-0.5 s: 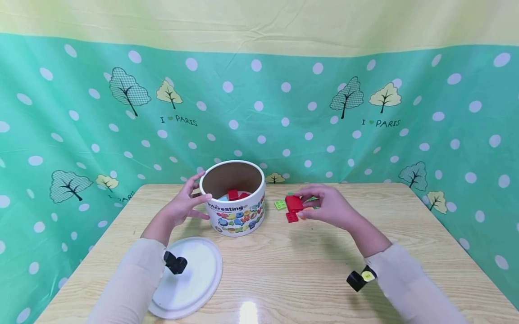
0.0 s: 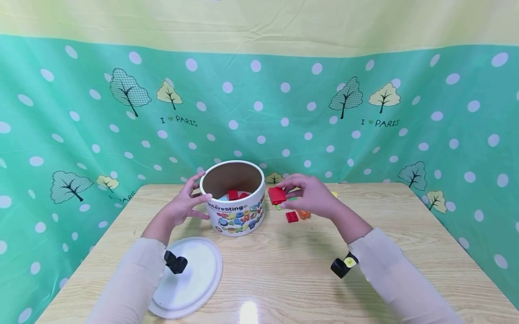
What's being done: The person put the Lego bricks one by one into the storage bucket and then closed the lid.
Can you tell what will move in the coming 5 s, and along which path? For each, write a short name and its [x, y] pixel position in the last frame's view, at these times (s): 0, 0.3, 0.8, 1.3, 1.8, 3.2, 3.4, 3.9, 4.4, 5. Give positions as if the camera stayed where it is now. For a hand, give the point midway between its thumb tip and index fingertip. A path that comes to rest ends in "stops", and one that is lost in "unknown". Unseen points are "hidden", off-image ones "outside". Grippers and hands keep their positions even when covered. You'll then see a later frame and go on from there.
large red Lego brick: [277, 194] [268, 188] [257, 182] [248, 177] hidden hidden hidden hidden hidden hidden
right hand: [276, 197] [266, 190] [254, 183] [245, 178] [241, 174] [305, 183] [316, 184] [331, 189] [335, 190] [333, 195]

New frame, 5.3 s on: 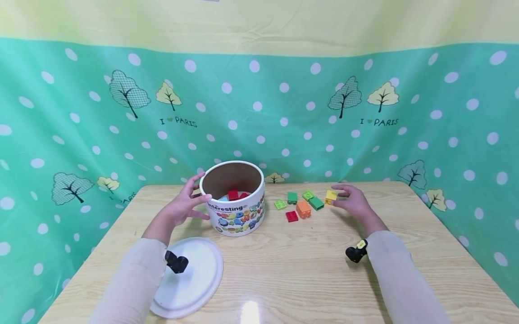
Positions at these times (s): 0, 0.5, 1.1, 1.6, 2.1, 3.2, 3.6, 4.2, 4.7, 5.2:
yellow Lego brick: [331, 197] [331, 197] [331, 198] [332, 195] [330, 190] [308, 184] [297, 180] [273, 177] [257, 177] [253, 181]
right hand: [331, 195] [332, 195] [332, 198] [334, 195] [331, 190] [308, 184] [297, 180] [273, 175] [257, 175] [253, 174]

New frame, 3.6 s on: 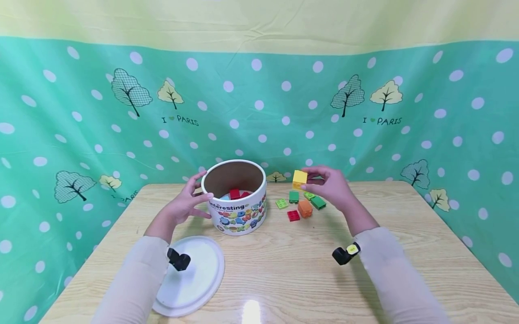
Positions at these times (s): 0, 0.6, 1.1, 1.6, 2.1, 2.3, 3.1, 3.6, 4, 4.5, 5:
yellow Lego brick: [299, 179] [275, 176] [260, 176] [255, 180] hidden hidden hidden hidden hidden hidden hidden
right hand: [299, 179] [274, 174] [258, 174] [255, 173] [269, 174] [279, 177] [305, 198] [307, 204] stops

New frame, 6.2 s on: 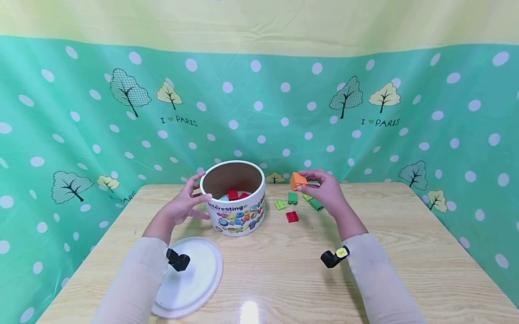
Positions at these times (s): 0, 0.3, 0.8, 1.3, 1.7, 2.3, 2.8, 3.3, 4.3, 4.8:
orange Lego brick: [298, 182] [293, 173] [282, 162] [264, 160] [252, 164] [245, 168] [243, 172] [232, 197] hidden hidden
right hand: [296, 181] [290, 172] [278, 160] [260, 158] [249, 162] [241, 167] [240, 171] [248, 170] [280, 186] [298, 190]

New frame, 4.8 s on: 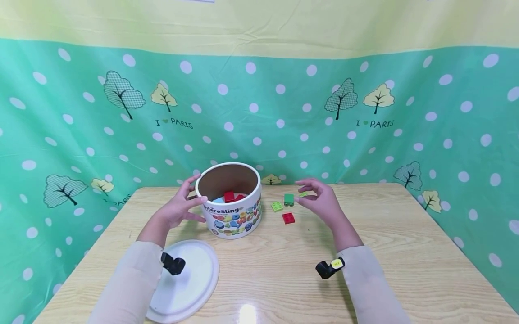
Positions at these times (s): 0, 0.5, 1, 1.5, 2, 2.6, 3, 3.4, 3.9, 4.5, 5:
long green Lego brick: [313, 204] [313, 204] [313, 203] [313, 204] [314, 205] [313, 204] [313, 206] [312, 206] [308, 205] [304, 201] [298, 194]
right hand: [294, 192] [305, 196] [310, 200] [311, 202] [309, 205] [312, 205] [312, 206] [310, 206] [306, 205] [302, 203] [295, 196]

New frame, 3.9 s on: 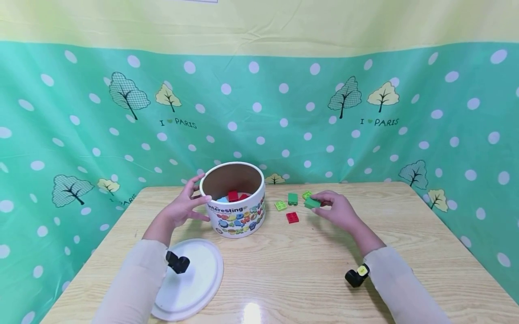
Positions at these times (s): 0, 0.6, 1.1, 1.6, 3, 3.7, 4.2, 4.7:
long green Lego brick: [312, 204] [308, 200] [302, 193] [290, 187] [251, 175] [225, 199] stops
right hand: [310, 205] [306, 202] [299, 196] [286, 189] [246, 176] [238, 174] [256, 174] [281, 189]

